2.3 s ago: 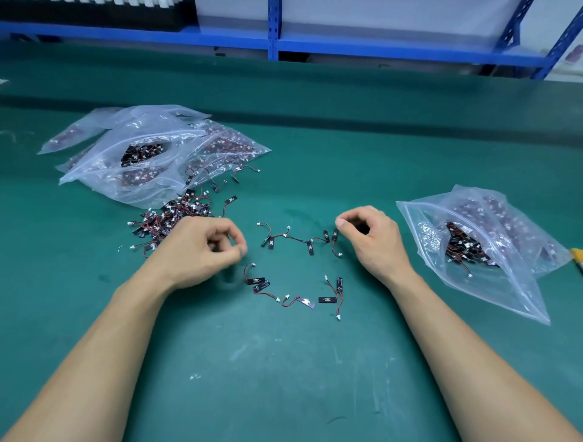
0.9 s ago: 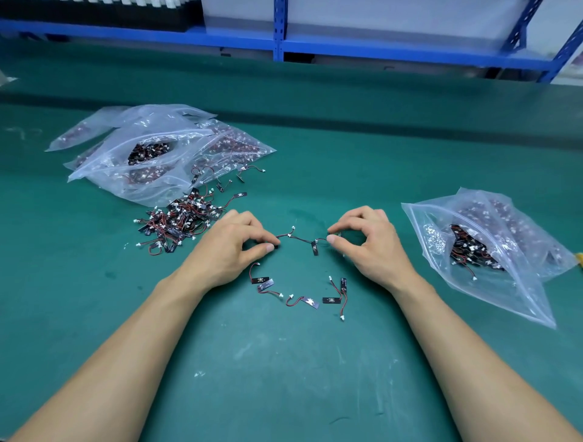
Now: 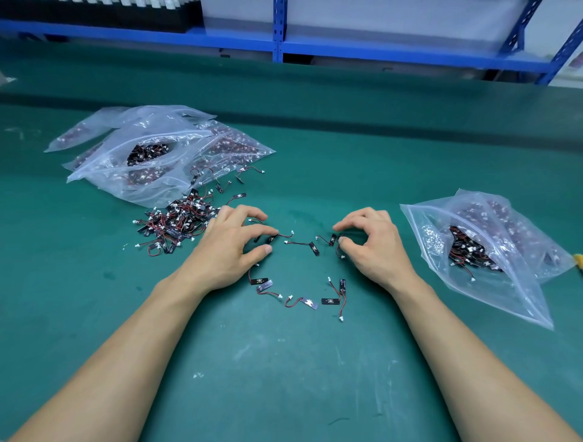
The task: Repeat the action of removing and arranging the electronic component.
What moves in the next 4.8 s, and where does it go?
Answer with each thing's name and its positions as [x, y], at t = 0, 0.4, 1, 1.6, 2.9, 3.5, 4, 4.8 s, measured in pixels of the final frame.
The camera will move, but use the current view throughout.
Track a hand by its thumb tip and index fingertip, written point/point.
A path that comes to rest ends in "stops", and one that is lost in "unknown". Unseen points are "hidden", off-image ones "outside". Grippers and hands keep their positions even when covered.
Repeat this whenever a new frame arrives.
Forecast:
left hand: [270, 246]/[278, 231] [268, 242]/[274, 230] [228, 225]/[250, 210] [230, 225]/[242, 206] stops
right hand: [343, 241]/[333, 232] [343, 241]/[336, 238] [366, 236]/[348, 230] stops

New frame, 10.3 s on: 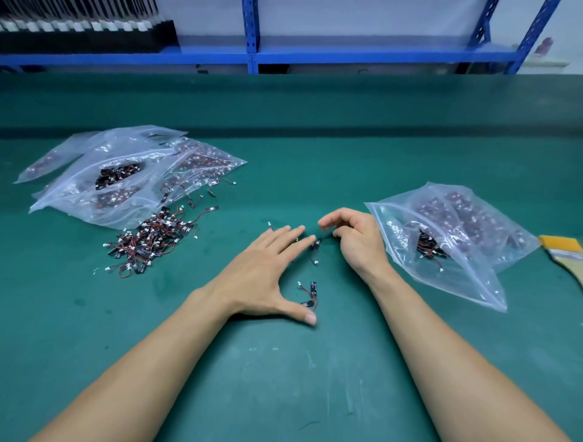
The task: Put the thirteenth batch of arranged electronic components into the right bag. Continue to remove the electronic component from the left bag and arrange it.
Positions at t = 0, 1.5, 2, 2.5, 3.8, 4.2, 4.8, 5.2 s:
bunch of small wired circuit boards: [308, 287] [281, 234] [427, 243] hidden hidden hidden hidden hidden
small black board with red wire: [234, 288] [234, 288] [234, 288] hidden [280, 278] [331, 262] hidden hidden
left hand: [315, 321]/[316, 234] [294, 234]/[290, 241] [454, 237]/[428, 235] [345, 217]/[359, 213] [280, 273]/[287, 272] [339, 257]/[343, 257] [320, 233]/[332, 227] [233, 234]/[207, 209]

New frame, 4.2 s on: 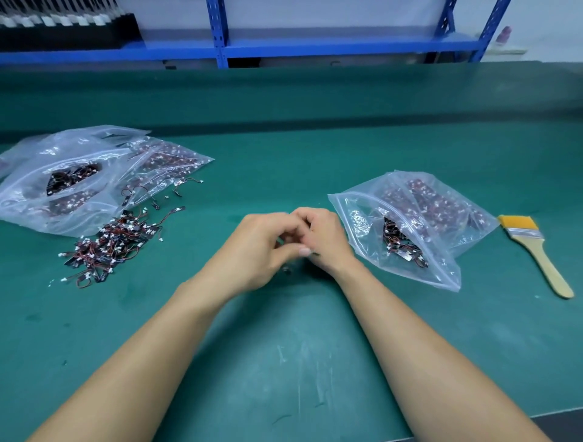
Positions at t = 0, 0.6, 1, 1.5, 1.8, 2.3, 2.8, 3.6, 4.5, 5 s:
small black board with red wire: hidden hidden hidden hidden hidden [236, 255] [266, 244] [268, 242] [272, 243] [276, 240]
small black board with looped wire: hidden hidden hidden hidden hidden [222, 262] [232, 257] [246, 251] [248, 253] [242, 252]
left hand: [306, 250]/[308, 250] [285, 227]/[297, 220] [199, 234]/[172, 210] [266, 286]/[263, 237] [232, 259]/[238, 229] [216, 264]/[212, 259] [223, 252]/[219, 254] [239, 240]/[238, 231] [241, 258]/[250, 251] [208, 234]/[212, 219]
right hand: [293, 230]/[291, 236] [294, 231]/[284, 231] [298, 229]/[282, 231] [299, 230]/[283, 231] [298, 230]/[282, 231] [244, 259]/[236, 250] [272, 242]/[267, 242] [270, 242]/[262, 238] [276, 243]/[272, 241] [277, 238]/[277, 229]

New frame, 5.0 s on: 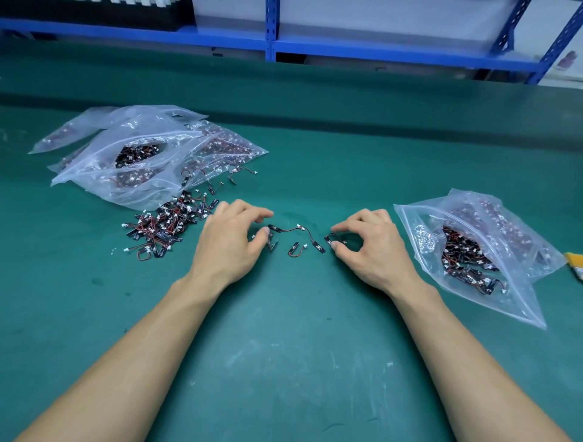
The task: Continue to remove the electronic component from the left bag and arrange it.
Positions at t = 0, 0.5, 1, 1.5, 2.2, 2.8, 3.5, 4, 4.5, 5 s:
small black board with red wire: [277, 229] [277, 229] [277, 229] [277, 229] [277, 229] [279, 229] [260, 215] [260, 239] stops
small black board with red wire: [271, 239] [257, 237] [266, 249] [270, 248] stops
small black board with red wire: hidden [253, 231] [255, 226] hidden hidden hidden hidden [241, 228] [238, 219] [265, 297]
left hand: [265, 226]/[271, 212] [247, 219]/[250, 223] [251, 217]/[255, 217] [272, 246]/[270, 234] [252, 219]/[258, 210] [271, 235]/[275, 229] [252, 212]/[247, 217] [237, 216]/[241, 210] [235, 218]/[239, 219] [245, 236]/[251, 228]
right hand: [332, 240]/[332, 232] [339, 241]/[337, 242] [338, 239]/[335, 242] [344, 236]/[337, 239] [352, 233]/[343, 233] [350, 232]/[342, 233] [356, 228]/[345, 228] stops

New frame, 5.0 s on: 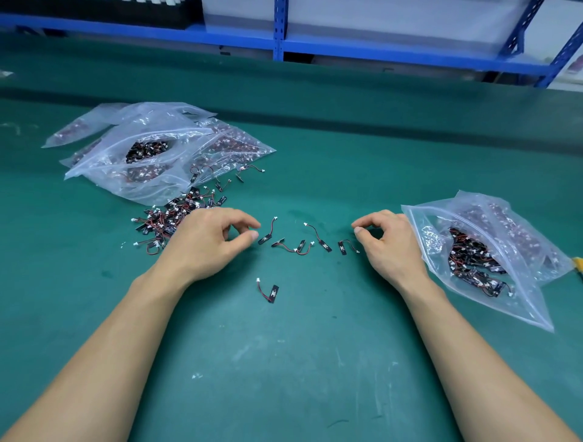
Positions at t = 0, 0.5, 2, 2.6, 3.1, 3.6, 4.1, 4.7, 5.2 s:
small black board with red wire: hidden hidden [236, 176] [310, 259] [309, 274] [308, 279] [307, 284] [311, 297] [311, 297]
small black board with curled wire: hidden hidden hidden hidden [311, 260] [313, 282] [327, 295] stops
left hand: [253, 233]/[259, 225] [215, 211]/[227, 203] [228, 173]/[235, 169] [313, 264]/[320, 257] [310, 261]/[313, 257] [317, 271]/[322, 265] [294, 276]/[319, 276] [245, 226]/[260, 213] [213, 208]/[231, 205]

